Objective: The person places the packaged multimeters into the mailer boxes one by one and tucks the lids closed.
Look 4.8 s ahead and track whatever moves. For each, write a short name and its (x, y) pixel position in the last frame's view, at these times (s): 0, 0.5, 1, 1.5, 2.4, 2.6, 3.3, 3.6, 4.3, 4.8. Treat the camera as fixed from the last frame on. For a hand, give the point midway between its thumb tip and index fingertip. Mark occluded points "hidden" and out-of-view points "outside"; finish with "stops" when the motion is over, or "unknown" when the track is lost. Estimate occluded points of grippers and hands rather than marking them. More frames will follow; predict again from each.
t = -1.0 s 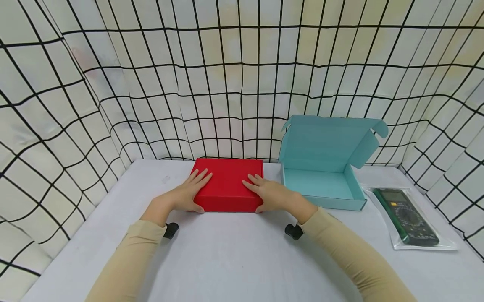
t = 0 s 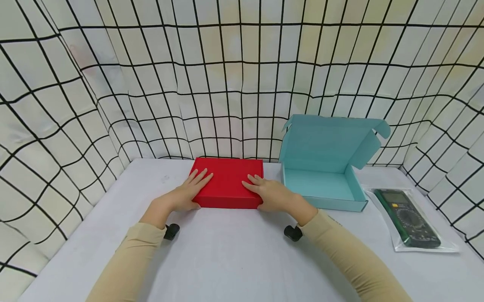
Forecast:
left hand: (198, 189) (199, 189) (203, 188) (204, 172) (248, 161) (257, 163) (277, 174) (277, 177) (278, 182) (279, 183)
right hand: (241, 196) (241, 195) (243, 192) (274, 171) (351, 158) (369, 160) (376, 188) (375, 191) (375, 196) (375, 197)

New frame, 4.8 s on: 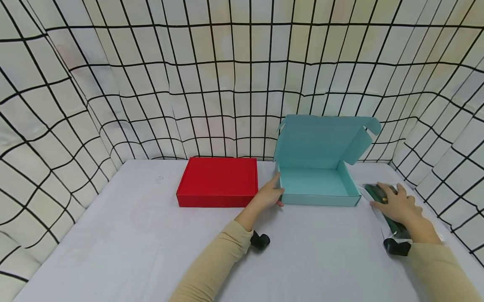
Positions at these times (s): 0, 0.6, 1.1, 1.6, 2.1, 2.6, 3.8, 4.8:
multimeter in clear plastic bag: (393, 211) (400, 203) (396, 195) (379, 188) (364, 186) (348, 177) (326, 164) (317, 171)
right hand: (366, 192) (372, 180) (367, 176) (346, 173) (332, 176) (316, 174) (300, 176) (295, 177)

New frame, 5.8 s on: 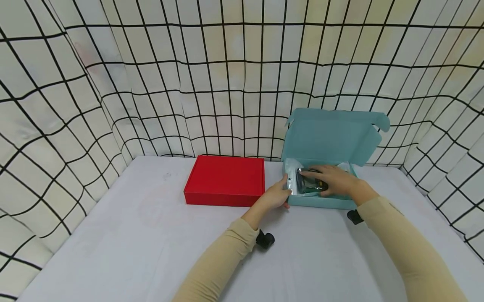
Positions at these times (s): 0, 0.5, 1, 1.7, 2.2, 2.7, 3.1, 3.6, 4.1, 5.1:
left hand: (279, 181) (279, 181) (279, 181) (279, 179) (275, 154) (269, 132) (279, 129) (283, 138) (284, 143) (282, 143)
right hand: (300, 183) (299, 183) (299, 185) (306, 177) (327, 157) (383, 122) (374, 126) (373, 134) (377, 134) (370, 139)

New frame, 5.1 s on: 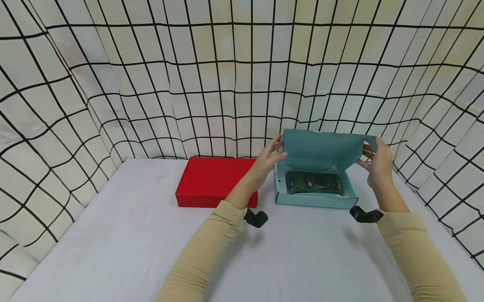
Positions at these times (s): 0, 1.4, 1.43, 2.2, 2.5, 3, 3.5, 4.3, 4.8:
light blue mailer box: (318, 169) (316, 178) (316, 178) (316, 178) (316, 178) (315, 180) (315, 180) stops
left hand: (274, 143) (272, 166) (272, 167) (273, 177) (276, 179) (279, 187) (279, 194) (281, 198) (284, 185)
right hand: (360, 138) (357, 157) (357, 158) (351, 169) (350, 171) (342, 176) (337, 178) (329, 180) (312, 176)

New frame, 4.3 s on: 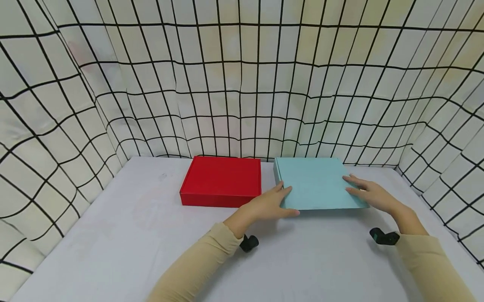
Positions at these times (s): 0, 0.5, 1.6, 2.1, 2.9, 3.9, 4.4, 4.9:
left hand: (285, 199) (288, 186) stops
right hand: (333, 182) (316, 178) (314, 178) (315, 179) (343, 194) (349, 205) stops

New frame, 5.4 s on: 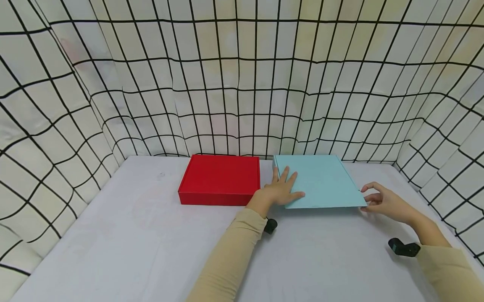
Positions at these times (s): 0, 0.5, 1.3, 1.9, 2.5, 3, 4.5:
right hand: (350, 200) (349, 200) (350, 203) (349, 206) (346, 203) (345, 196) (335, 188)

